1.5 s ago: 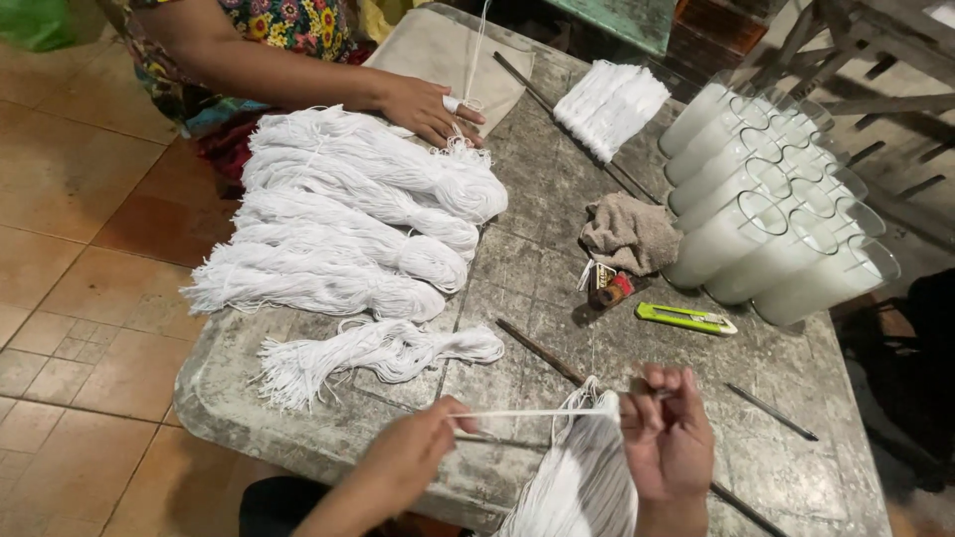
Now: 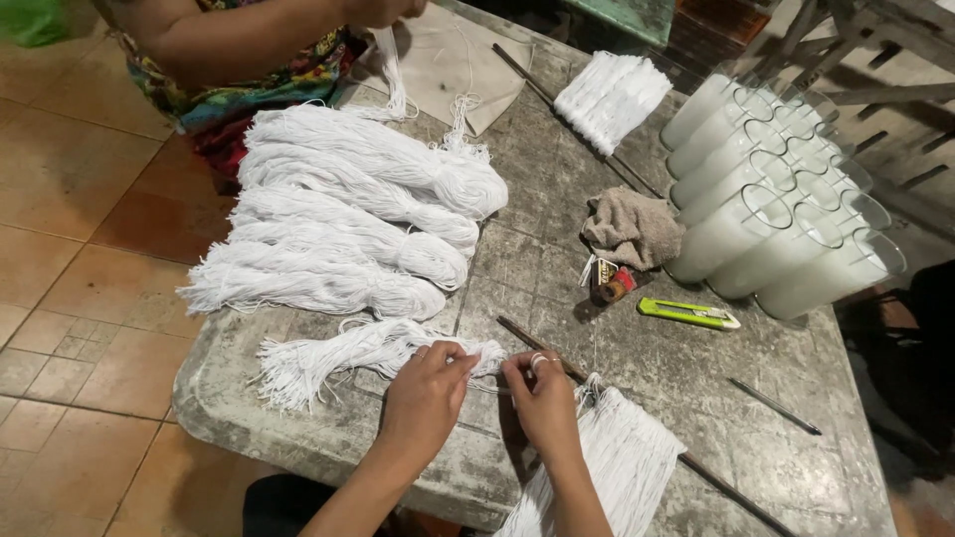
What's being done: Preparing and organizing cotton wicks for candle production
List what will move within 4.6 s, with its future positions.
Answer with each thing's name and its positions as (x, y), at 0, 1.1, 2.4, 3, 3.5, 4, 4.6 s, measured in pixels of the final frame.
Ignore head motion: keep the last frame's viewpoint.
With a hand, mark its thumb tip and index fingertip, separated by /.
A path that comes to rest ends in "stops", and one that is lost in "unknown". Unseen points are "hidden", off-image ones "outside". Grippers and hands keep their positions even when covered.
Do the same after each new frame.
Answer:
white cotton wick strands: (525, 361) (562, 400) (463, 394) (524, 393) (670, 409) (616, 389) (600, 372)
left hand: (461, 380)/(478, 356) (519, 412)/(542, 392) (406, 427)/(420, 377) (499, 391)/(501, 374) (356, 359)/(350, 303) (455, 361)/(461, 360) (538, 390)/(552, 340)
right hand: (509, 363)/(507, 372) (578, 393)/(577, 396) (444, 401)/(456, 392) (522, 400)/(546, 393) (646, 381)/(654, 390) (577, 370)/(593, 369) (577, 354)/(592, 353)

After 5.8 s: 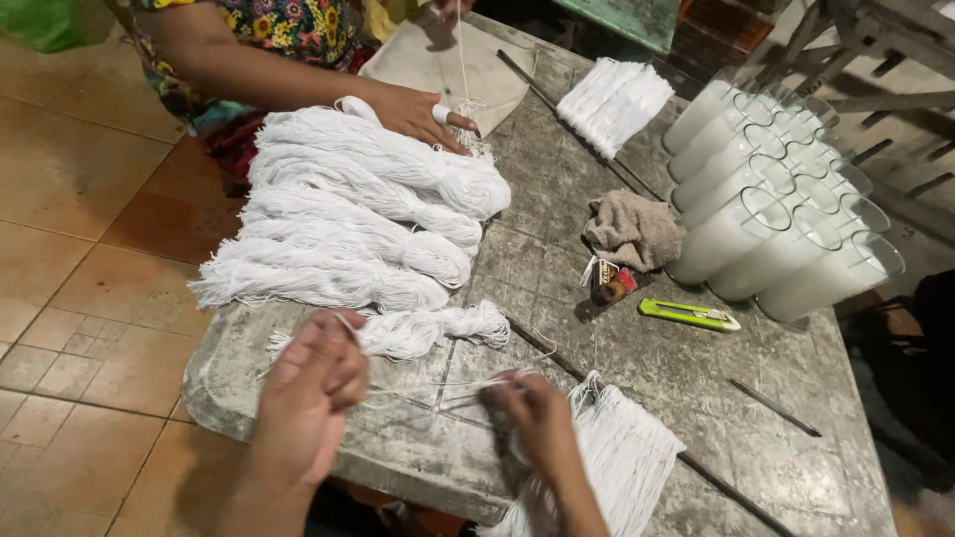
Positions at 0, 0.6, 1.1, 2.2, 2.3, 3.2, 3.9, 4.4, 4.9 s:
white cotton wick strands: (448, 391) (506, 418) (459, 416) (505, 356) (553, 354) (519, 390) (505, 376) (579, 357) (544, 380)
left hand: (333, 327)/(363, 330) (364, 332)/(387, 339) (432, 432)/(430, 428) (392, 286)/(403, 286) (379, 285)/(385, 279) (456, 300)/(469, 298) (440, 270)/(447, 261) (350, 283)/(393, 270) (510, 361)/(527, 363)
right hand: (497, 388)/(488, 386) (608, 360)/(589, 353) (450, 442)/(463, 416) (517, 351)/(507, 356) (546, 345)/(538, 341) (527, 361)/(520, 372) (521, 357)/(511, 363) (573, 341)/(586, 316) (543, 401)/(549, 424)

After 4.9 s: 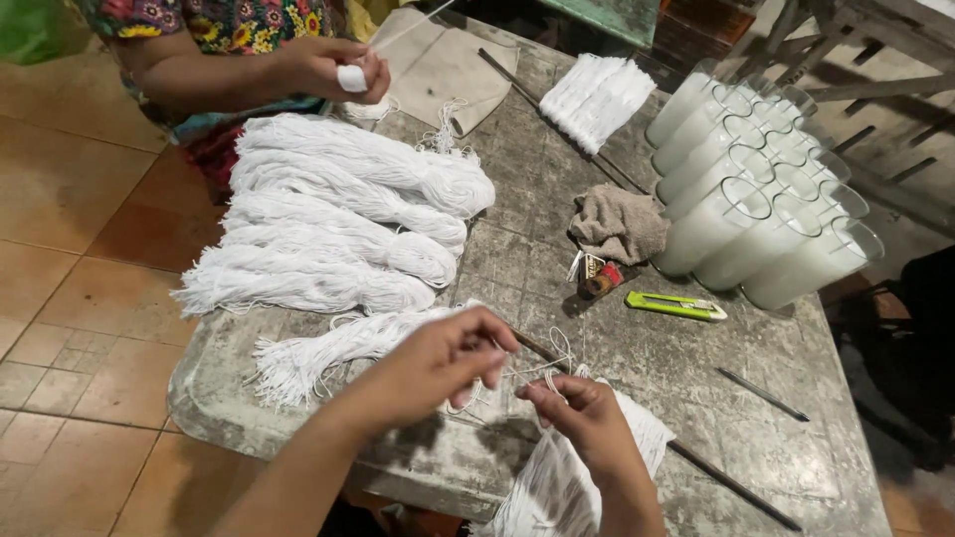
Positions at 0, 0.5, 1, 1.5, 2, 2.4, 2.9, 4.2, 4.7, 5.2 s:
white cotton wick strands: (530, 373) (555, 380) (530, 410) (419, 411) (410, 410) (403, 404) (437, 400) (538, 381) (493, 393) (501, 396)
left hand: (494, 354)/(512, 356) (548, 412)/(553, 346) (410, 404)/(412, 396) (392, 414)/(386, 412) (369, 409)/(366, 421) (389, 417)/(382, 413) (410, 414)/(410, 400) (437, 396)/(450, 436) (468, 406)/(461, 399) (476, 452)/(474, 457)
right hand: (530, 394)/(537, 416) (540, 393)/(544, 387) (625, 364)/(640, 347) (408, 428)/(409, 413) (405, 421)/(413, 416) (393, 421)/(405, 405) (435, 401)/(447, 400) (634, 356)/(640, 351) (462, 406)/(461, 394) (480, 392)/(477, 391)

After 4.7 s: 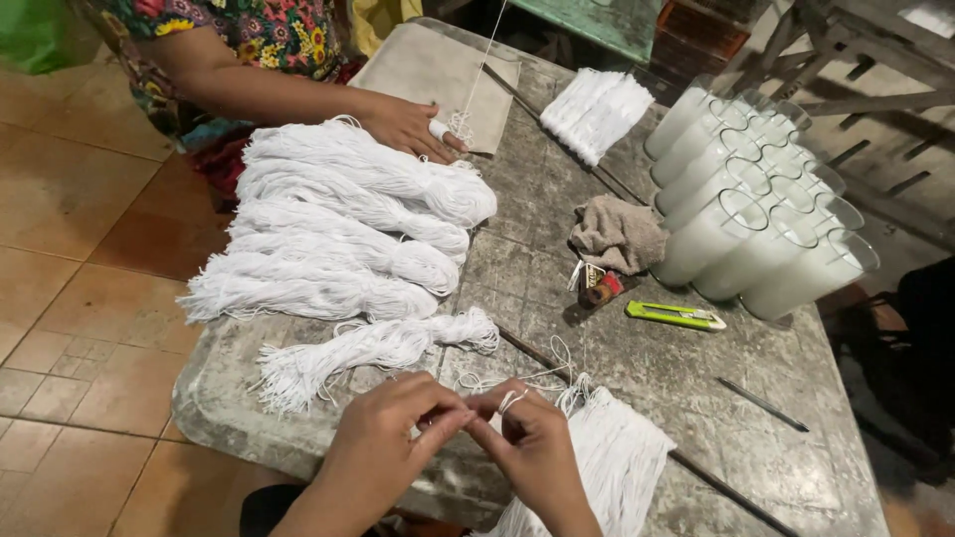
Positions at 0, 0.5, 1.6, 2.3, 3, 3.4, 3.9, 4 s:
left hand: (468, 419)/(461, 412) (476, 465)/(474, 470) (493, 407)/(484, 412) (474, 407)/(481, 399) (481, 406)/(481, 414) (473, 395)/(476, 405) (471, 395)/(473, 412) (480, 410)/(478, 424)
right hand: (462, 418)/(460, 407) (480, 405)/(477, 404) (505, 427)/(508, 425) (500, 411)/(500, 421) (487, 416)/(487, 427) (494, 422)/(495, 427) (502, 411)/(489, 418) (514, 408)/(489, 415)

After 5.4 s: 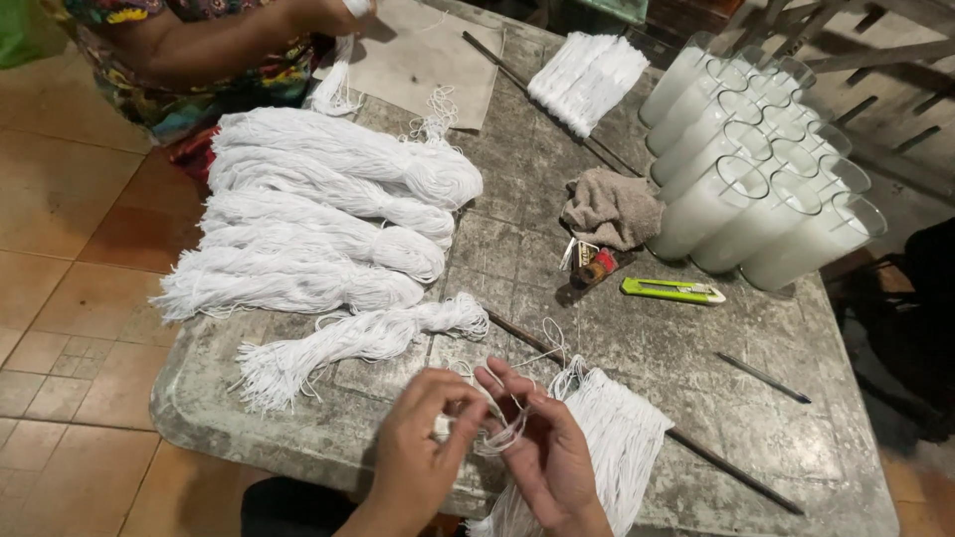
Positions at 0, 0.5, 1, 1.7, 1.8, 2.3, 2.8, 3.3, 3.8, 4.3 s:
white cotton wick strands: (495, 425) (513, 416) (514, 424) (598, 415) (524, 369) (495, 367) (568, 347) (536, 370) (529, 369) (517, 388)
left hand: (479, 408)/(477, 403) (498, 436)/(489, 434) (509, 440)/(500, 469) (503, 368)/(494, 371) (503, 374)/(502, 382) (399, 351)/(413, 348) (369, 295)/(374, 283) (498, 371)/(515, 360) (491, 377)/(486, 367) (498, 378)/(498, 393)
right hand: (530, 394)/(507, 383) (539, 388)/(512, 378) (530, 394)/(497, 384) (624, 393)/(631, 411) (564, 404)/(534, 378) (573, 364)/(554, 353) (700, 368)/(690, 353) (596, 359)/(570, 358) (537, 357)/(522, 352) (518, 380)/(519, 358)

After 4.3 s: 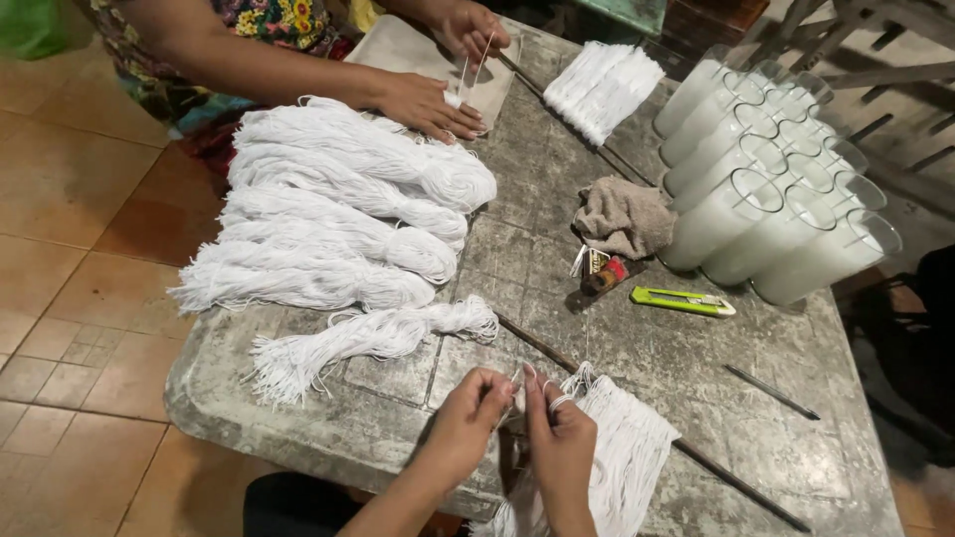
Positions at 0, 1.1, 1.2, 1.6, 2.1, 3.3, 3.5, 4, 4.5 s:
white cotton wick strands: (525, 395) (512, 399) (512, 399) (508, 403) (507, 406) (515, 395) stops
left hand: (507, 385)/(507, 400) (500, 387)/(489, 379) (503, 393)/(492, 380) (505, 403)/(498, 367) (507, 408)/(506, 364) (507, 410)/(511, 378) (506, 409)/(511, 388) (504, 408)/(514, 395) (505, 406)/(506, 401)
right hand: (527, 388)/(528, 366) (508, 403)/(505, 392) (510, 401)/(506, 394) (512, 393)/(507, 390) (515, 395)/(513, 393) (518, 396)/(510, 397) (513, 394)/(499, 385) stops

